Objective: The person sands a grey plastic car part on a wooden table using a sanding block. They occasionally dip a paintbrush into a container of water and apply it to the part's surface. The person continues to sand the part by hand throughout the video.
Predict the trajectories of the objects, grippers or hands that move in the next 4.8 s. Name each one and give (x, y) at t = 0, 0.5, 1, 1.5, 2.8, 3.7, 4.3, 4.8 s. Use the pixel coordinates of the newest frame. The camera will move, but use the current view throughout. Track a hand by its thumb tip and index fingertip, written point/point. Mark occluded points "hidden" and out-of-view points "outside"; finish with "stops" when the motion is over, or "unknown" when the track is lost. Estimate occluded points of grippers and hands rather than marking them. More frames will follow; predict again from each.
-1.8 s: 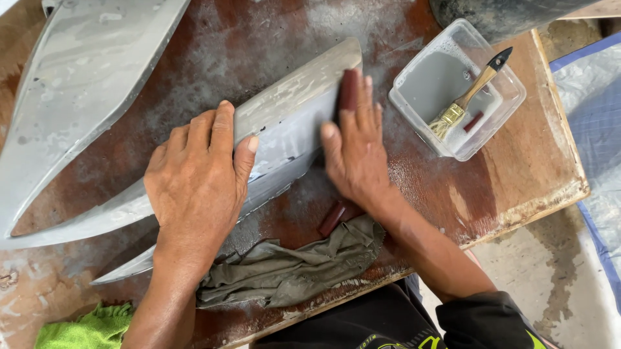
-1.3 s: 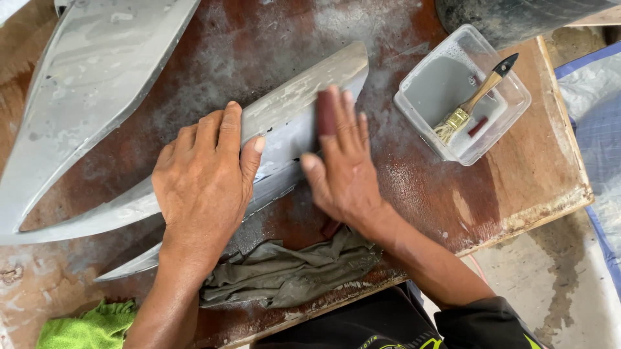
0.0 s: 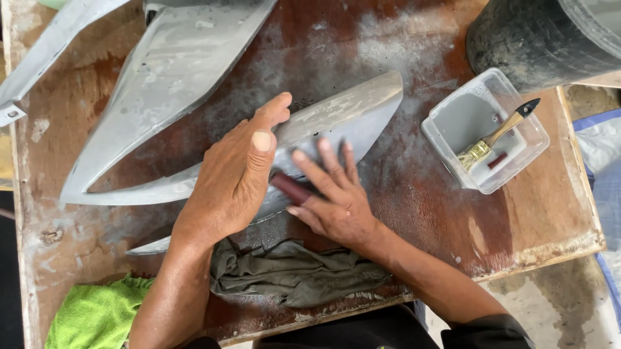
maroon sanding block: (291, 188) (294, 187) (309, 181) (308, 179) (319, 167) (322, 162) (305, 164) (307, 164)
left hand: (264, 137)/(281, 103) (263, 148)/(279, 109) (260, 147)/(277, 110) (264, 148)/(280, 114) (263, 151)/(278, 116) (268, 155)/(280, 118) (264, 156)/(277, 121) (259, 154)/(273, 118)
right hand: (287, 205)/(279, 182) (295, 197)/(288, 188) (313, 187)/(300, 177) (310, 187)/(299, 176) (318, 178)/(309, 162) (316, 174)/(310, 158) (305, 175)/(295, 164) (305, 173)/(296, 161)

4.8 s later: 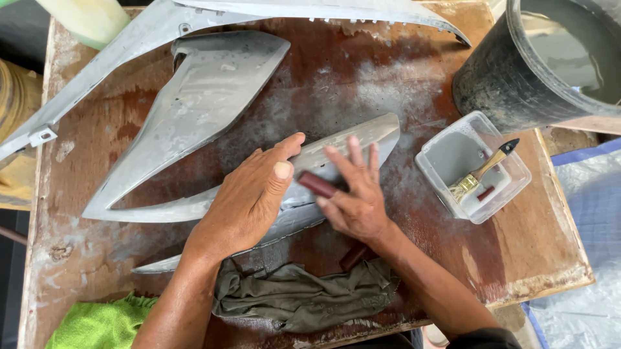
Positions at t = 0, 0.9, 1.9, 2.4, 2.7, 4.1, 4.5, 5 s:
maroon sanding block: (317, 184) (314, 182) (305, 205) (330, 191) (313, 191) (467, 147) (456, 140) (464, 137)
grey forked plastic body panel: (300, 169) (294, 182) (299, 176) (299, 175) (298, 170) (292, 173) stops
left hand: (286, 168)/(294, 142) (278, 166)/(291, 133) (285, 168)/(295, 137) (286, 167)/(295, 136) (287, 166)/(295, 136) (461, 219)/(456, 186) (459, 181)/(448, 161) (460, 170)/(449, 157)
right hand: (315, 192)/(308, 181) (313, 195)/(305, 185) (308, 214)/(298, 201) (325, 201)/(320, 185) (312, 200)/(306, 186) (457, 161)/(463, 167) (459, 166)/(454, 155) (457, 153)/(465, 155)

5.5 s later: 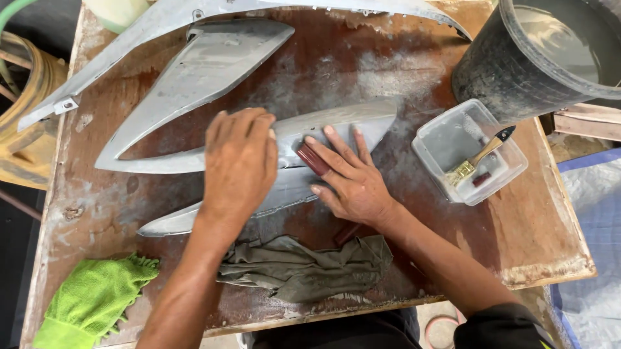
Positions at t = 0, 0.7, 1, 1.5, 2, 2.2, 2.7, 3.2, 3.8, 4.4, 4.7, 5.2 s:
maroon sanding block: (312, 159) (302, 165) (310, 162) (293, 166) (301, 166) (302, 166) (292, 169) (297, 172) (288, 175) (303, 177) (294, 184) (287, 181)
grey forked plastic body panel: (285, 143) (280, 147) (281, 147) (273, 149) (271, 152) (271, 153) (273, 155) stops
left hand: (269, 138)/(270, 118) (262, 131)/(252, 124) (260, 131)/(252, 122) (251, 138)/(253, 131) (237, 145)/(254, 129) (244, 146)/(254, 132) (232, 143)/(255, 136) (228, 149)/(255, 135) (230, 147)/(254, 133) (234, 149)/(249, 135) stops
right hand: (312, 184)/(304, 155) (309, 177)/(303, 168) (316, 171)/(307, 163) (300, 175)/(294, 169) (306, 174)/(301, 168) (307, 175)/(301, 169) (295, 179)/(296, 175) (300, 181)/(299, 178) (292, 182)/(284, 177) (302, 184)/(295, 177) (296, 188)/(287, 182) (289, 186)/(279, 175)

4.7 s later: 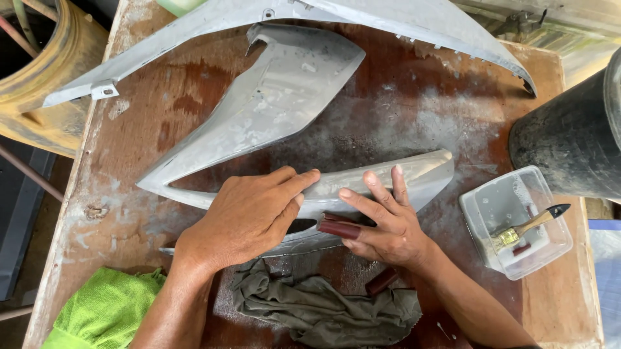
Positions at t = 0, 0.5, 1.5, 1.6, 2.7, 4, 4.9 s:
maroon sanding block: (340, 228) (333, 223) (380, 211) (375, 215) (347, 230) (359, 225) (361, 214)
grey forked plastic body panel: (323, 197) (323, 193) (335, 201) (338, 201) (338, 203) (346, 204) (340, 203)
left hand: (295, 196)/(309, 175) (293, 198)/(310, 176) (309, 202)/(313, 173) (318, 206)/(316, 172) (332, 248)/(329, 171) (350, 235)/(336, 169) (346, 237)/(334, 169)
right hand: (340, 232)/(333, 225) (333, 229)/(326, 216) (374, 221)/(370, 204) (370, 226)/(363, 207) (350, 240)/(345, 228) (358, 233)/(357, 218) (359, 224)/(357, 210)

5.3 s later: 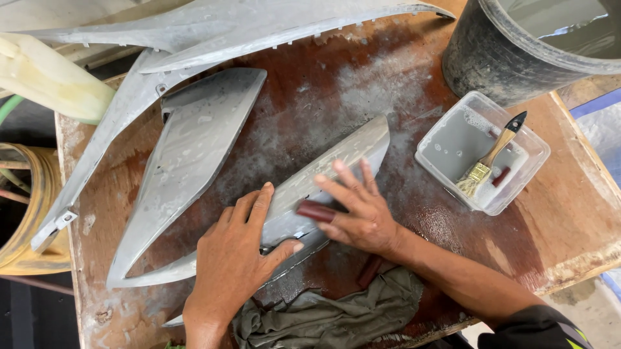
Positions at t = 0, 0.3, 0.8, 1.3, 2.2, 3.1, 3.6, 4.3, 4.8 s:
maroon sanding block: (316, 211) (305, 217) (303, 215) (320, 207) (326, 205) (329, 221) (345, 208) (324, 205) (334, 179)
grey forked plastic body panel: (282, 217) (278, 219) (279, 219) (286, 218) (289, 217) (290, 219) (288, 216) (291, 211) (293, 204)
left hand: (301, 243)/(266, 187) (301, 242)/(266, 186) (304, 253)/(266, 187) (300, 256)/(265, 186) (297, 263)/(263, 183) (293, 261)/(262, 181) (295, 263)/(265, 184) (295, 257)/(273, 192) (278, 232)/(263, 197)
right hand: (318, 223)/(308, 208) (308, 232)/(298, 216) (307, 229)/(299, 213) (319, 220)/(319, 210) (325, 217)/(318, 204) (329, 231)/(320, 216) (343, 222)/(336, 204) (324, 219)/(317, 206) (333, 199)/(327, 188)

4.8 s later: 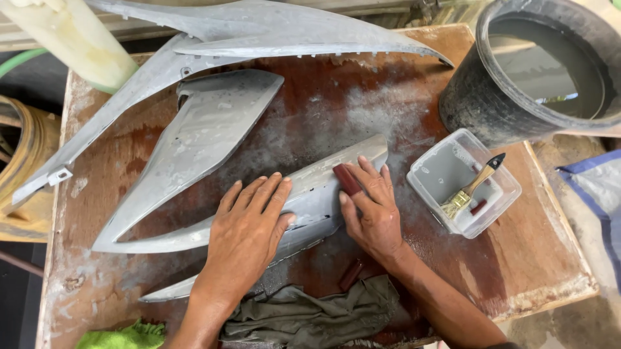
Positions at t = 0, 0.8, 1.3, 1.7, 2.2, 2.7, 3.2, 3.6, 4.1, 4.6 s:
maroon sanding block: (346, 179) (452, 163) (479, 160) (483, 167) (491, 162) (502, 161) (530, 165) (409, 176) (368, 187) (373, 138)
wooden-handled paintbrush: (474, 185) (474, 185) (474, 185) (474, 185) (498, 186) (495, 193) (523, 200) (413, 233) (371, 222) (387, 170)
grey forked plastic body panel: (300, 202) (274, 195) (274, 195) (274, 195) (274, 195) (274, 195) (274, 195) (274, 195) (271, 198) (269, 202)
left hand: (293, 216)/(284, 182) (442, 219)/(452, 187) (459, 201)/(449, 190) (459, 184)/(457, 171) (456, 173)/(456, 164) (450, 178)/(453, 161) (415, 176)/(422, 157) (244, 181)/(252, 165) (230, 187)/(230, 178) (226, 189)/(223, 172)
right hand: (343, 197)/(340, 186) (443, 187)/(448, 182) (476, 168)/(480, 179) (466, 172)/(476, 171) (473, 164)/(478, 177) (491, 169)/(494, 166) (522, 175)/(520, 163) (397, 186)/(401, 174) (359, 200)/(359, 190) (358, 147)/(349, 155)

